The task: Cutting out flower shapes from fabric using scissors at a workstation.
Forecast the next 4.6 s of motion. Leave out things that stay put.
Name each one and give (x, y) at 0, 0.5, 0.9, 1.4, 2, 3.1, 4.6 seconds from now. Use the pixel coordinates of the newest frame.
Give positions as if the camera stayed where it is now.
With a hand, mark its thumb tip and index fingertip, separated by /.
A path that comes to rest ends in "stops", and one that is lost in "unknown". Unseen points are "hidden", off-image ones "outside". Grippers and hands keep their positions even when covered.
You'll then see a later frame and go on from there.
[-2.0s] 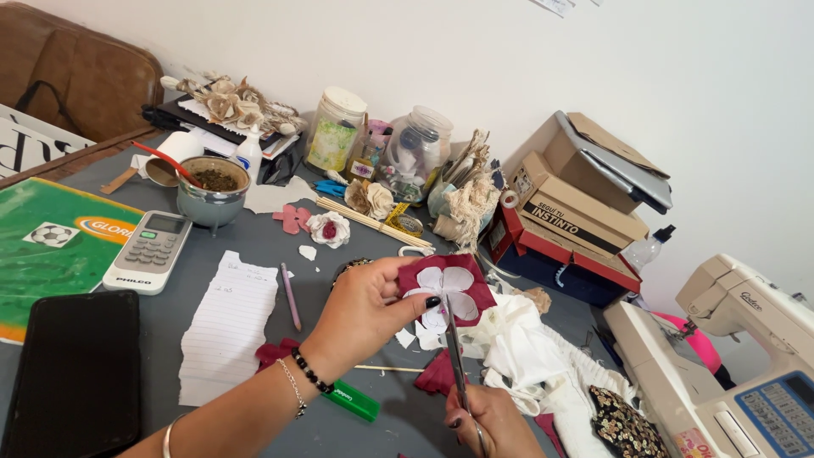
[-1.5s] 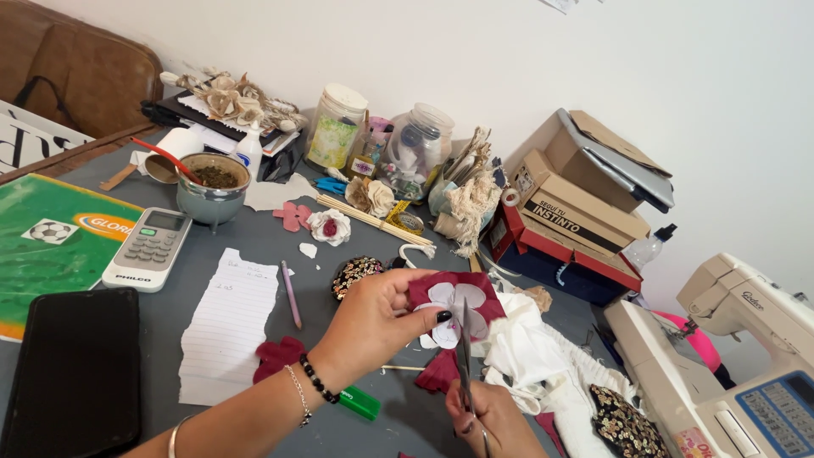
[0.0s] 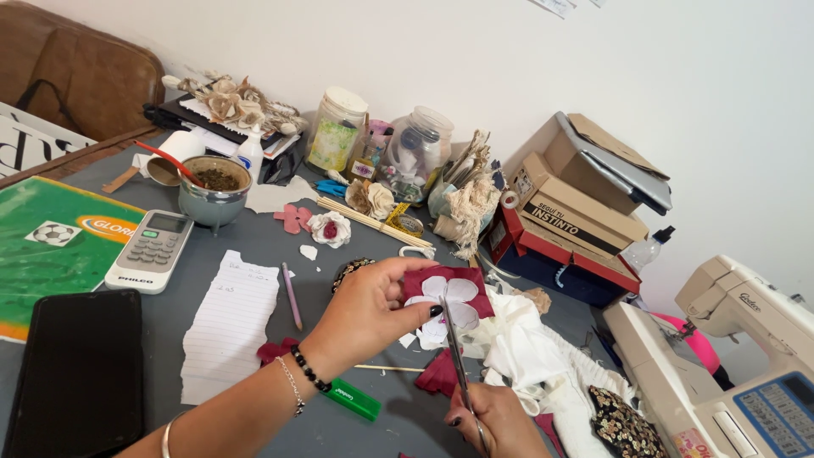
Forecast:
metal scissors: (459, 371) (446, 391) (458, 390) (478, 386) (468, 371) (458, 373) (461, 367)
burgundy fabric with white paper flower template: (448, 302) (420, 332) (423, 324) (446, 341) (454, 356) stops
left hand: (430, 308)/(438, 267) (426, 352)/(445, 318) (431, 323)/(437, 311) (455, 324)/(450, 322) (458, 339)/(459, 326) (455, 337)/(453, 334) (454, 328)/(454, 329)
right hand: (451, 402)/(457, 423) (434, 436)/(471, 428) (446, 422)/(489, 433) (477, 407)/(477, 425) (463, 411)/(457, 427) (448, 409)/(446, 426) (444, 402)/(449, 425)

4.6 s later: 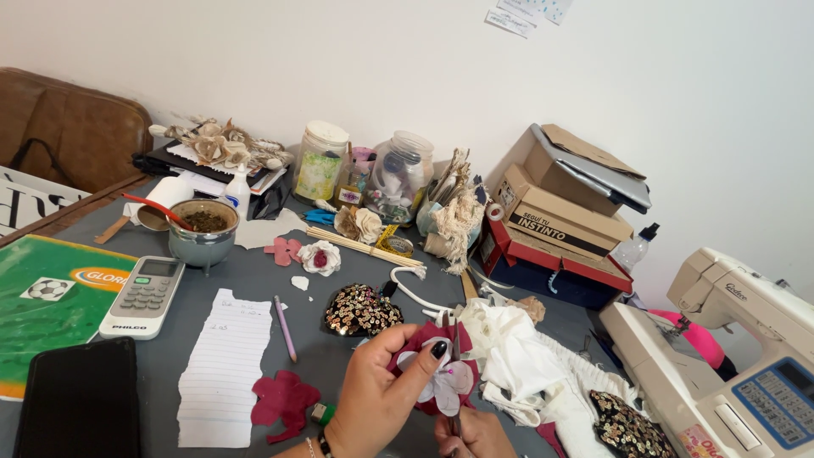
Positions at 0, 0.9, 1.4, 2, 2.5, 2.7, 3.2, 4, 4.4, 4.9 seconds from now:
burgundy fabric with white paper flower template: (440, 370) (421, 364) (421, 378) (401, 386) (399, 384) (407, 374) (411, 340) (403, 339) (407, 321) (418, 333)
left hand: (436, 347)/(438, 348) (429, 343)/(436, 341) (432, 359)/(427, 366) (418, 365)/(399, 372) (419, 368)/(409, 367) (418, 372)/(415, 358) (422, 343)/(425, 333) (409, 346)/(411, 335) (409, 327)/(411, 307) (421, 343)/(424, 317)
right hand: (439, 421)/(447, 444) (442, 418)/(458, 440) (448, 427)/(456, 444) (443, 436)/(456, 448) (447, 441)/(459, 452) (453, 428)/(460, 443) (452, 425)/(459, 442) (453, 428)/(461, 442) (450, 428)/(463, 450) (456, 431)/(464, 442)

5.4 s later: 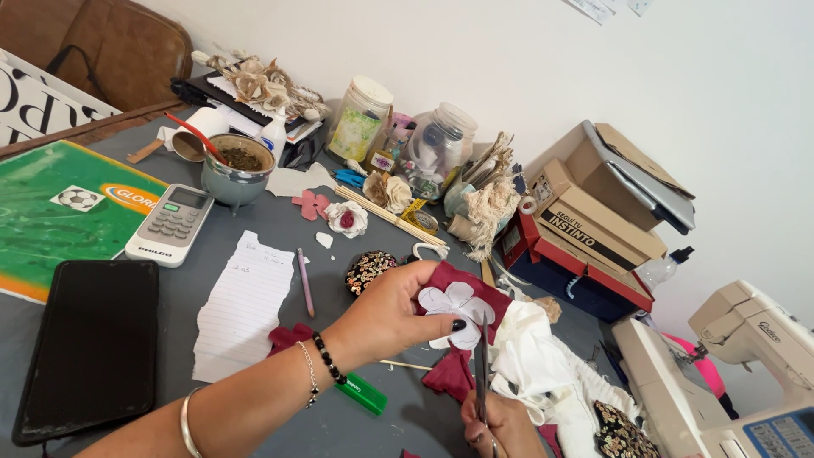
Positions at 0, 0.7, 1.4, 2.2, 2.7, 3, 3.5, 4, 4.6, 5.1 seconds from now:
metal scissors: (482, 378) (477, 379) (473, 379) (475, 383) (468, 385) (466, 373) (471, 368) (476, 374) (478, 384) (471, 384)
burgundy fabric with white paper flower template: (458, 310) (459, 306) (459, 304) (458, 320) (462, 334) (467, 350) (466, 355) (463, 352) (458, 350) (435, 355)
left hand: (460, 322)/(463, 294) (455, 318)/(459, 269) (450, 312)/(463, 264) (451, 327)/(466, 282) (467, 320)/(417, 318) (475, 330)/(478, 327) (474, 336)/(477, 331) (469, 334)/(475, 333) (472, 337)/(473, 338) (448, 341)/(443, 343)
right hand: (472, 416)/(475, 431) (468, 419)/(473, 430) (464, 420)/(467, 435) (464, 420)/(470, 435) (453, 420)/(466, 433) (449, 415)/(456, 420) (458, 407)/(456, 423) (462, 409)/(463, 428) (463, 416)/(475, 434) (457, 428)/(478, 442)

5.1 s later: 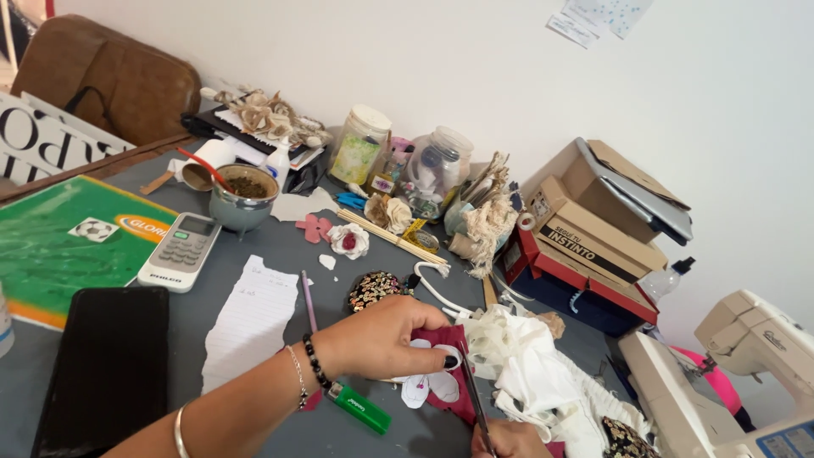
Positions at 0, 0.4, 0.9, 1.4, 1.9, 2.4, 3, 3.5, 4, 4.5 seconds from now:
burgundy fabric with white paper flower template: (435, 370) (445, 364) (450, 348) (448, 360) (446, 364) (438, 363) (435, 361) (456, 314) (457, 325) (463, 335)
left hand: (447, 356)/(442, 358) (451, 362)/(460, 344) (457, 347)/(463, 339) (459, 357)/(440, 359) (455, 358)/(413, 349) (437, 361)/(404, 345) (437, 369)/(423, 357) (453, 332)/(452, 307) (464, 340)/(459, 310) (466, 354)/(470, 318)
right hand: (462, 445)/outside (474, 435)/(492, 455) (473, 434)/(485, 455) (471, 436)/(480, 454) (469, 435)/(481, 457) (461, 444)/outside (464, 439)/outside (473, 431)/(483, 452) (477, 434)/(478, 454) (471, 427)/(480, 449)

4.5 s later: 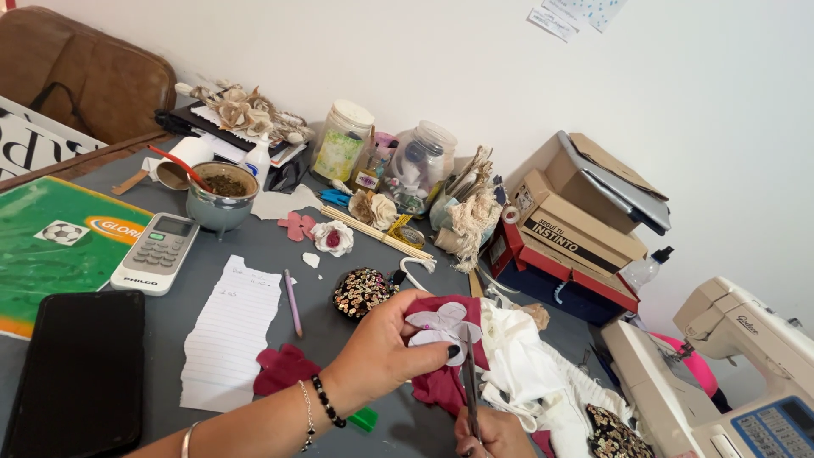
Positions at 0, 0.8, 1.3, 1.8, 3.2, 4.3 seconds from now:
metal scissors: (471, 392) (463, 394) (465, 399) (461, 399) (464, 399) (456, 382)
burgundy fabric with white paper flower template: (445, 332) (437, 332) (441, 348) (438, 346) (445, 363) (451, 371)
left hand: (448, 351)/(452, 314) (431, 348)/(448, 321) (438, 369)/(458, 338) (432, 365)/(456, 334) (457, 347)/(454, 349) (455, 352)/(456, 350)
right hand: (457, 422)/(466, 444) (454, 429)/(465, 451) (453, 440)/(470, 450) (450, 437)/(471, 449) (447, 434)/(464, 447) (451, 432)/(448, 439)

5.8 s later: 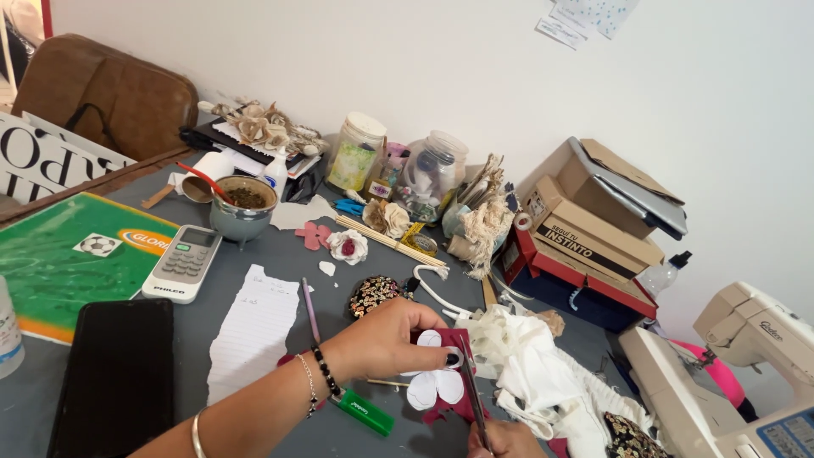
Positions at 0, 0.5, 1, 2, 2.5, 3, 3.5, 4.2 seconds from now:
burgundy fabric with white paper flower template: (438, 371) (442, 359) (447, 345) (452, 338) (450, 332) (450, 340) (451, 363) (468, 389)
left hand: (453, 354)/(448, 361) (453, 354)/(453, 351) (459, 347)/(460, 322) (452, 348)/(457, 305) (451, 341)/(454, 298) (452, 350)/(457, 305) (465, 346)/(456, 306) (476, 360)/(475, 361)

